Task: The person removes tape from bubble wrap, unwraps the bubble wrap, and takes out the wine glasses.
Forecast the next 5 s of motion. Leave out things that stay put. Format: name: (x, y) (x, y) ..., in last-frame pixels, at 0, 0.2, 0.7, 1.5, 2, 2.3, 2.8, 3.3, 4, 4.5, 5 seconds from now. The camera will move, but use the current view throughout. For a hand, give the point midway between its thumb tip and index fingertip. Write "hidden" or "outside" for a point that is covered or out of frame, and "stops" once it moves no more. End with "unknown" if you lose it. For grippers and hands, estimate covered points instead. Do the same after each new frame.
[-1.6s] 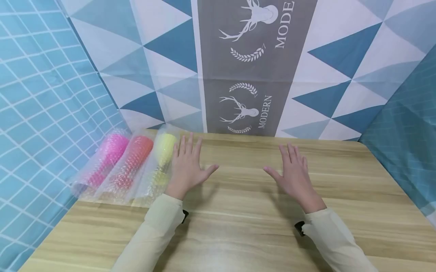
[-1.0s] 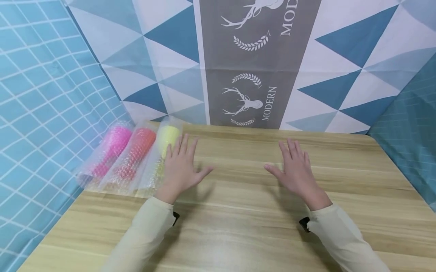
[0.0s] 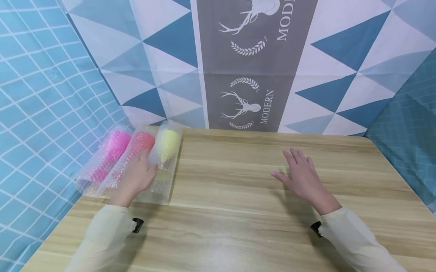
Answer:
yellow plastic wine glass: (165, 154) (165, 154) (165, 155) (171, 156) (186, 161) (196, 164) (210, 169) (217, 171) (223, 172) (227, 172) (231, 173)
clear bubble wrap sheet: (161, 165) (161, 165) (161, 165) (169, 165) (183, 169) (194, 173) (208, 179) (215, 181) (221, 183) (226, 183) (231, 184)
left hand: (145, 155) (142, 156) (140, 161) (154, 168) (168, 173) (178, 177) (197, 180) (202, 176) (208, 183) (215, 185) (221, 185)
right hand: (276, 162) (277, 163) (278, 162) (266, 166) (266, 167) (267, 168) (263, 167) (257, 162) (247, 155) (243, 149) (239, 148)

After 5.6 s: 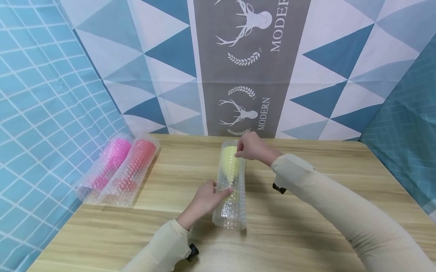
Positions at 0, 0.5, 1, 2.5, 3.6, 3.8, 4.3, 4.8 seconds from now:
left hand: (221, 190) (221, 192) (221, 190) (226, 172) (227, 175) stops
right hand: (234, 156) (233, 160) (235, 161) (241, 153) stops

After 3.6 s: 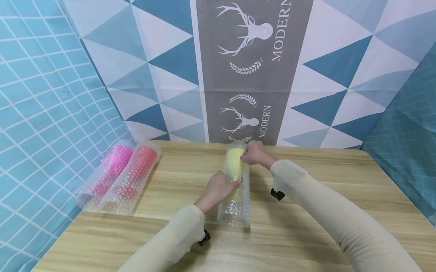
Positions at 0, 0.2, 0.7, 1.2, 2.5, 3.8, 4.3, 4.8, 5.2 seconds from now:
clear bubble wrap sheet: (236, 186) (236, 186) (236, 186) (236, 186) (238, 186) (244, 188) stops
small piece of tape: hidden hidden hidden hidden (250, 155) (271, 171) (274, 178) (267, 172) hidden
right hand: (244, 159) (245, 159) (245, 160) (245, 161) (251, 159) (271, 173) (273, 179) (273, 175) (263, 174)

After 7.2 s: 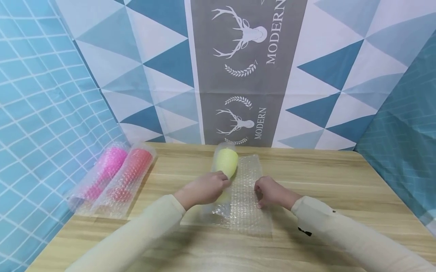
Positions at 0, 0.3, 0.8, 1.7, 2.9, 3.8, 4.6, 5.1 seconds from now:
yellow plastic wine glass: (225, 170) (219, 170) (213, 171) (225, 174) stops
clear bubble wrap sheet: (238, 191) (233, 191) (230, 190) (219, 191) stops
left hand: (218, 189) (209, 189) (198, 186) (171, 190) (176, 194) (171, 183) (166, 190) (168, 191)
right hand: (254, 202) (254, 201) (254, 201) (254, 201) (253, 202) (255, 202) (251, 191) (245, 177)

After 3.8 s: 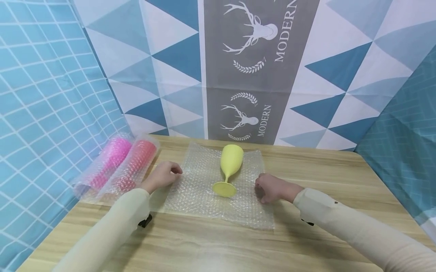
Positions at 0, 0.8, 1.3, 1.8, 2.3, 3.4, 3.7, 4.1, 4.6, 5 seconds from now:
left hand: (176, 176) (171, 182) (173, 183) stops
right hand: (258, 197) (255, 187) (249, 172) (242, 164) (237, 149) (231, 149) (228, 149) (223, 152) stops

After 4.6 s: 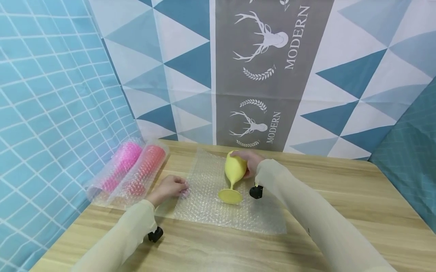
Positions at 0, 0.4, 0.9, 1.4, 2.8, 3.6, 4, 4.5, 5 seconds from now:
yellow plastic wine glass: (234, 175) (234, 173) (235, 172) (238, 175) (240, 183) (241, 187) (241, 190) (242, 193) (246, 189)
right hand: (232, 158) (231, 157) (233, 154) (235, 156) (241, 165) (242, 171) (242, 173) (241, 176) (245, 172)

